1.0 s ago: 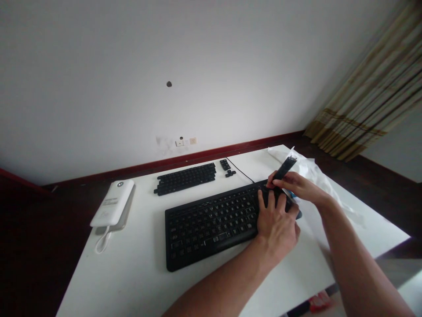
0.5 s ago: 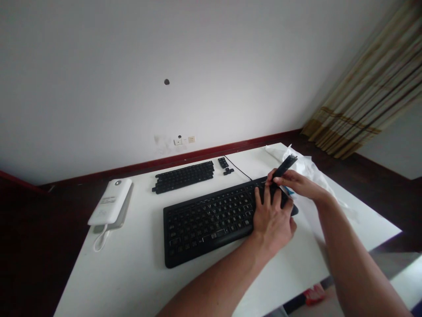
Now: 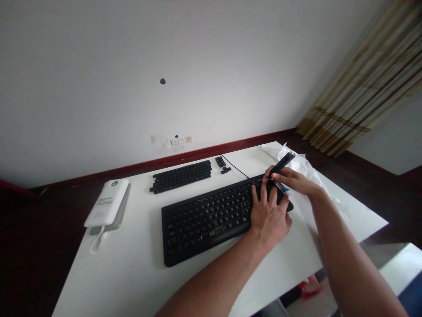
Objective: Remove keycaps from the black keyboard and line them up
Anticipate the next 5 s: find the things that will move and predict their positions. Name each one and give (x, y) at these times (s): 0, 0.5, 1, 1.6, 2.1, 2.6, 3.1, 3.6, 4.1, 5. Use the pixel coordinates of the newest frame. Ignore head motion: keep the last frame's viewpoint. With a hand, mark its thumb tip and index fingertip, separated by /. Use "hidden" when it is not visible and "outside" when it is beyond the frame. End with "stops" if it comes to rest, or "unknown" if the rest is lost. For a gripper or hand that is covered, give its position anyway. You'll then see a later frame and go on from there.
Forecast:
black pry tool: (280, 166) (277, 162) (279, 165) (280, 161) (280, 161) (280, 160) (278, 159) (274, 165) (264, 167) (264, 167)
left hand: (290, 213)/(287, 193) (289, 213)/(287, 195) (289, 213)/(287, 194) (287, 214)/(288, 193) (288, 215)/(291, 197) (288, 215)/(290, 201) (278, 193)/(281, 191) (321, 247)/(318, 242) (321, 247)/(316, 243) unknown
right hand: (272, 176)/(266, 177) (269, 170)/(264, 172) (271, 175)/(265, 177) (272, 169)/(267, 170) (272, 169)/(266, 171) (270, 168)/(267, 170) (269, 166)/(267, 169) (275, 168)/(274, 169) (262, 188)/(254, 180) (234, 156)/(231, 154)

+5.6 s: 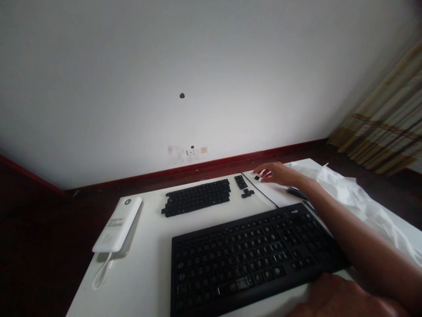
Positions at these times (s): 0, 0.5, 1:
right hand: (262, 180)/(255, 176) (256, 176)/(251, 175) (265, 178)/(264, 180)

